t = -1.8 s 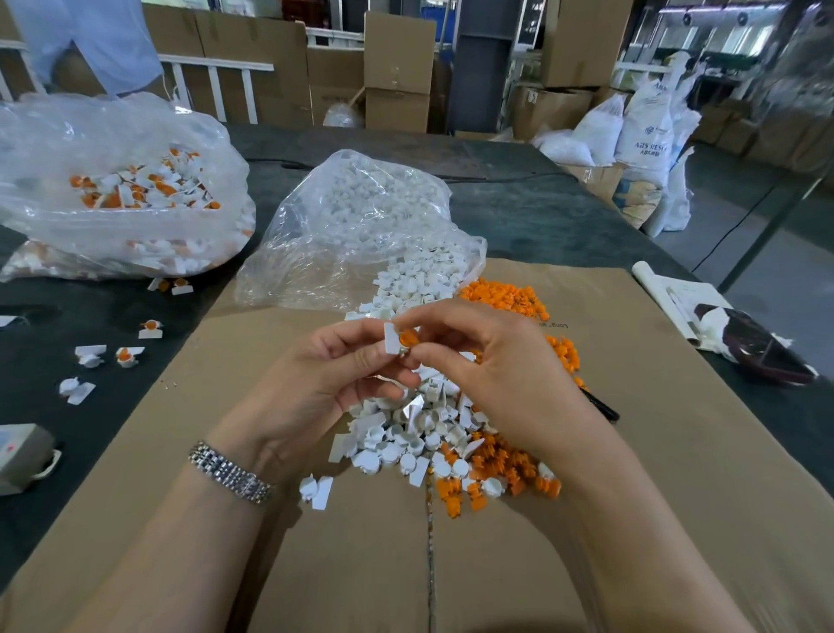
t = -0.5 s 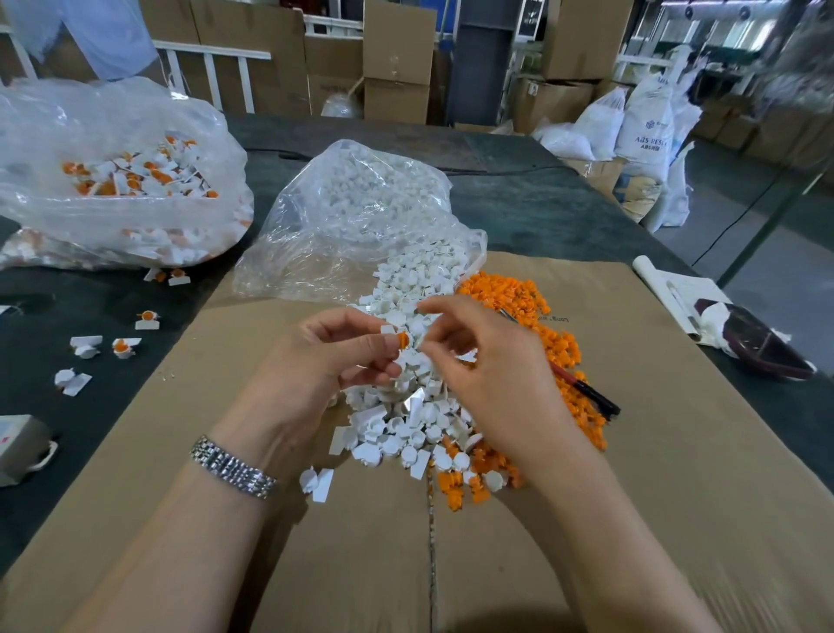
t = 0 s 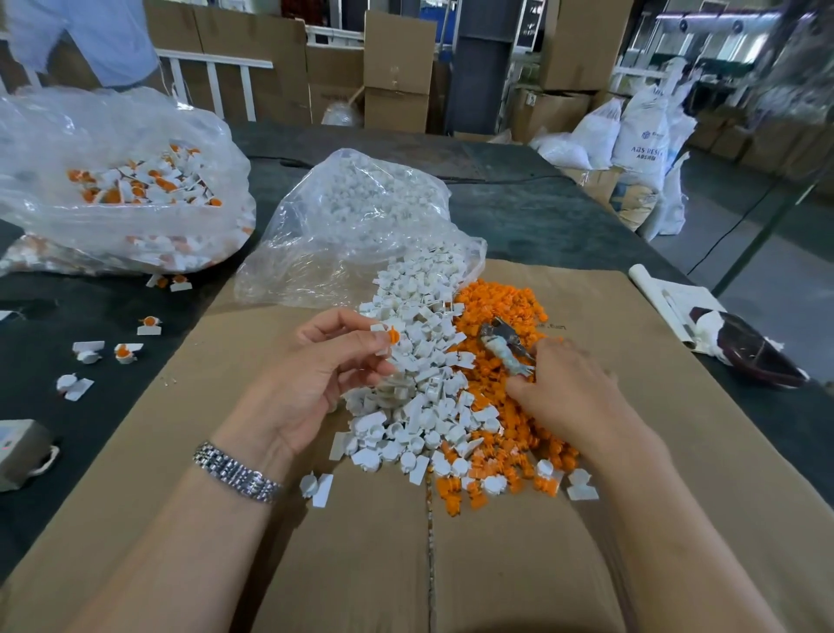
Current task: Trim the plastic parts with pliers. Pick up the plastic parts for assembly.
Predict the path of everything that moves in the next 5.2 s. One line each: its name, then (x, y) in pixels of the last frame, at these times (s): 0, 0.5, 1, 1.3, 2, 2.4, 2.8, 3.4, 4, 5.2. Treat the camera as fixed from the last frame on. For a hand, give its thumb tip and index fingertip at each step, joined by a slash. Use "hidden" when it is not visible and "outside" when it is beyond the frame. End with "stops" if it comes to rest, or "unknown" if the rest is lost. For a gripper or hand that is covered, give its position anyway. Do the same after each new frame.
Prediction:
pliers with red and black handles: (528, 369) (464, 374) (425, 385) (429, 391) (521, 354) (538, 367) (549, 374) stops
white and orange plastic assembly: (387, 334) (370, 314) (372, 317) (377, 320) (225, 322) (152, 323) stops
white plastic part: hidden hidden hidden hidden (324, 404) (330, 394) (366, 357) (393, 352) (399, 340) (400, 345)
left hand: (392, 343)/(383, 330) (376, 319)/(361, 316) (375, 323)/(365, 320) (377, 328)/(369, 325) (266, 321)/(273, 300) (340, 402)/(334, 399) (376, 348)/(372, 352) (394, 355)/(375, 361) (416, 356)/(406, 331) (406, 361)/(401, 349)
right hand: (509, 374)/(535, 373) (440, 372)/(438, 385) (405, 372)/(413, 408) (394, 363)/(416, 404) (482, 334)/(511, 356) (496, 356)/(542, 358) (471, 383)/(482, 387) (420, 334)/(421, 346) (411, 334)/(416, 336) (415, 361)/(416, 344)

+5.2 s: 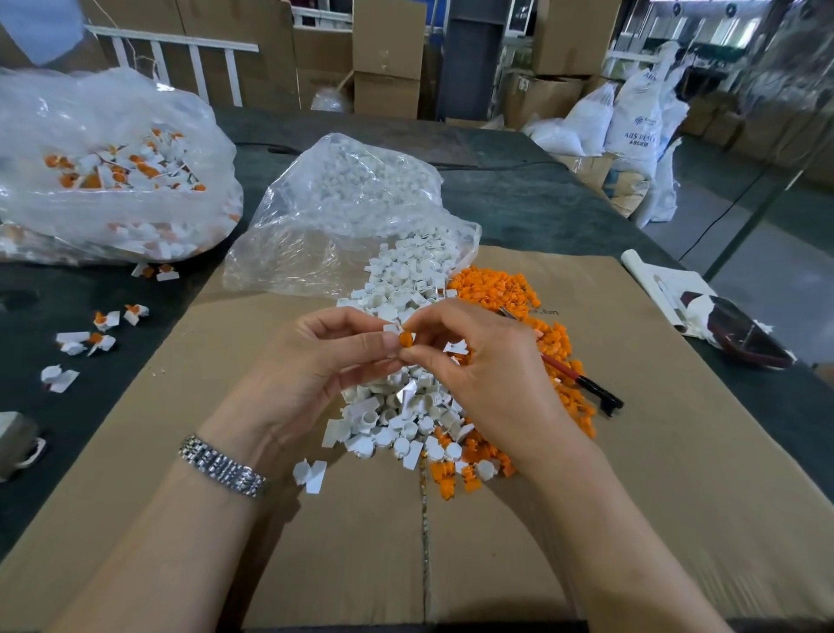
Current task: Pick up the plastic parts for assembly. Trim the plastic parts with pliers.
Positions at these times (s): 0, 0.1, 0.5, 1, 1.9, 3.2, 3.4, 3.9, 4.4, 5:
pliers with red and black handles: (550, 362) (550, 362) (526, 359) (525, 330) (423, 391) (523, 358) (531, 351) (579, 372) stops
white plastic part: (392, 332) (389, 334) (383, 335) (371, 320) (370, 321) (242, 291) stops
orange plastic part: (405, 339) (402, 342) (393, 335) (381, 318) (377, 322) (245, 299) stops
white plastic part: hidden hidden hidden hidden hidden (342, 360) (332, 343) (365, 323) (385, 325) (391, 333)
left hand: (398, 347)/(393, 335) (399, 348)/(392, 340) (386, 345)/(380, 337) (378, 325)/(377, 322) (373, 329)/(373, 329) (341, 356)/(347, 353) (335, 337)/(334, 313) (356, 329)/(372, 312) (373, 338)/(389, 315) (383, 323)/(403, 318)
right hand: (407, 348)/(409, 331) (403, 350)/(404, 335) (498, 348)/(530, 331) (503, 335)/(513, 348) (389, 372)/(417, 413) (483, 343)/(521, 340) (487, 338)/(499, 323) (452, 351)/(454, 353) (411, 309)/(408, 311) (402, 320)/(402, 320)

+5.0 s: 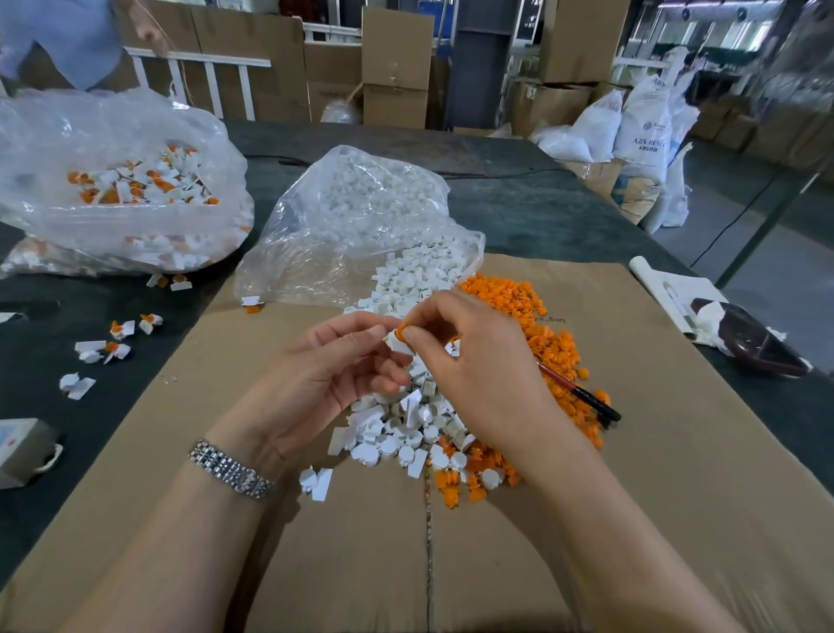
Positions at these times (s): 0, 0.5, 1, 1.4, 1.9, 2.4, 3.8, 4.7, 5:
pliers with red and black handles: (550, 373) (550, 373) (550, 373) (550, 373) (550, 373) (526, 364) (413, 408) (520, 344) (522, 364)
white plastic part: (395, 342) (389, 338) (386, 332) (388, 335) (393, 335) (380, 340) (361, 327) (125, 337) (125, 337)
orange plastic part: (401, 333) (399, 333) (402, 333) (403, 336) (406, 342) (390, 345) (369, 328) (117, 330) (117, 330)
left hand: (387, 333)/(407, 327) (389, 335)/(407, 323) (385, 334)/(406, 325) (389, 334)/(407, 318) (401, 343)/(392, 337) (384, 349)/(379, 338) (374, 328)/(369, 326) (279, 320)/(286, 292) (318, 346)/(338, 321)
right hand: (406, 330)/(406, 330) (403, 331)/(403, 330) (407, 347)/(399, 312) (404, 345)/(401, 318) (405, 349)/(402, 330) (500, 353)/(532, 341) (379, 371)/(404, 407) (489, 334)/(530, 349) (482, 354)/(532, 350)

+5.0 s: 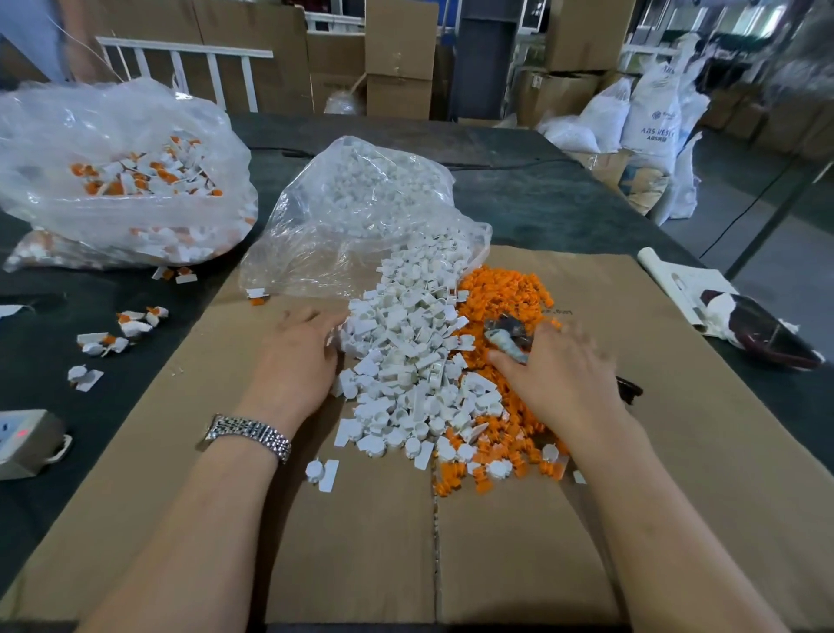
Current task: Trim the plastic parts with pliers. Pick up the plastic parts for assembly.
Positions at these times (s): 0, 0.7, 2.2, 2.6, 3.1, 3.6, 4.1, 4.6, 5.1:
pliers with red and black handles: (532, 355) (558, 360) stops
white plastic part: hidden (351, 321) (391, 339) (392, 331) (399, 337) (401, 342) (404, 333) (398, 334) (392, 333)
left hand: (324, 338)/(344, 313) (352, 315)/(355, 316) (392, 343)/(404, 321) (393, 334)/(403, 309) (392, 339)/(410, 324) (387, 336)/(409, 330) (395, 335)/(416, 325) (397, 348)/(397, 347) (393, 343)/(394, 339)
right hand: (489, 346)/(540, 342) (501, 364)/(494, 362) (406, 324)/(404, 322) (414, 343)/(401, 303) (417, 342)/(412, 317) (426, 345)/(416, 329) (416, 341)/(415, 319) (413, 347)/(412, 323) (464, 325)/(476, 296)

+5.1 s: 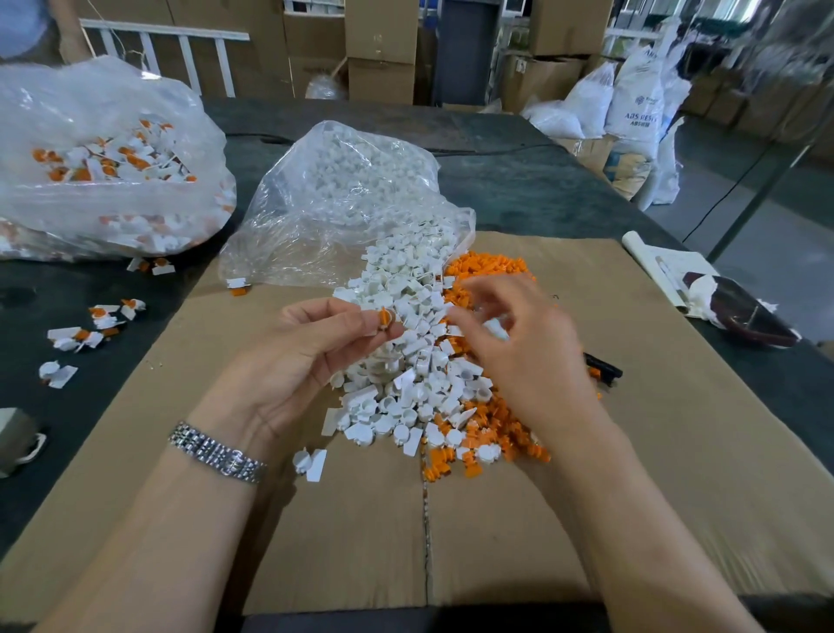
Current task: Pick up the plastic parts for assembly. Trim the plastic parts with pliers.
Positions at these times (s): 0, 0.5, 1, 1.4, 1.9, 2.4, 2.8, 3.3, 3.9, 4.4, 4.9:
pliers with red and black handles: (541, 339) (529, 331) (416, 365) (415, 370) (422, 377) (523, 325) (527, 331) (547, 337) stops
white plastic part: (373, 317) (367, 310) (351, 295) (351, 300) (358, 312) (207, 338) (94, 357) stops
orange plastic part: (384, 317) (381, 312) (365, 296) (364, 301) (370, 311) hidden hidden hidden hidden hidden hidden
white plastic part: hidden hidden hidden hidden hidden hidden hidden (312, 335) (345, 313) (380, 319) (395, 339)
orange plastic part: hidden hidden hidden hidden hidden hidden hidden hidden (464, 297) (417, 305) (397, 326)
left hand: (376, 329)/(378, 326) (377, 321)/(373, 314) (361, 300)/(357, 302) (359, 301)/(356, 305) (361, 315)/(357, 322) (234, 293)/(230, 280) (319, 323)/(330, 320) (314, 328)/(322, 314) (344, 318)/(353, 296) (372, 320)/(383, 305) (385, 338)/(397, 320)
right hand: (449, 309)/(460, 281) (517, 330)/(539, 346) (415, 364)/(410, 390) (397, 366)/(405, 395) (387, 358)/(419, 398) (492, 317)/(530, 309) (485, 330)/(526, 320) (478, 351)/(496, 353) (469, 300)/(457, 286) (423, 304)/(423, 296) (405, 324)/(403, 321)

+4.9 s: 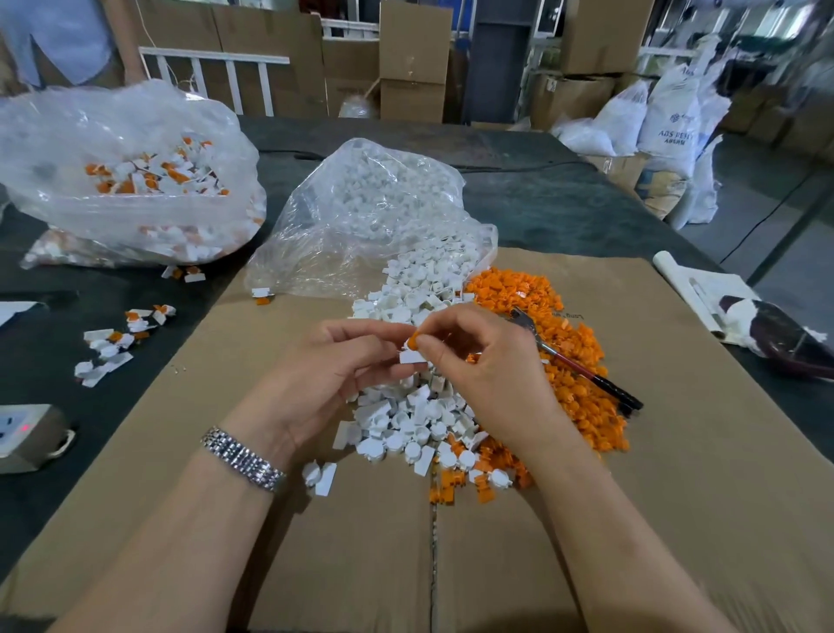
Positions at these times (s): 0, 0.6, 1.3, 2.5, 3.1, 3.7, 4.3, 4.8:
pliers with red and black handles: (560, 359) (560, 359) (560, 359) (560, 359) (534, 345) (506, 357) (412, 394) (415, 390)
white plastic part: (410, 355) (410, 334) (419, 344) (408, 325) (392, 324) (378, 311) stops
orange plastic part: (413, 342) (420, 333) (428, 336) (420, 333) (403, 330) (391, 316) (384, 312) (386, 306)
left hand: (401, 353)/(414, 335) (409, 344)/(418, 327) (422, 346)/(433, 331) (406, 339)/(414, 331) (398, 335)/(401, 329) (385, 319)/(389, 317) (380, 313)/(381, 314) (375, 304)/(381, 310)
right hand: (422, 340)/(420, 336) (429, 331)/(431, 330) (430, 337)/(439, 341) (421, 346)/(424, 319) (499, 336)/(528, 317) (481, 352)/(483, 374) (389, 364)/(398, 401) (384, 354)/(396, 412)

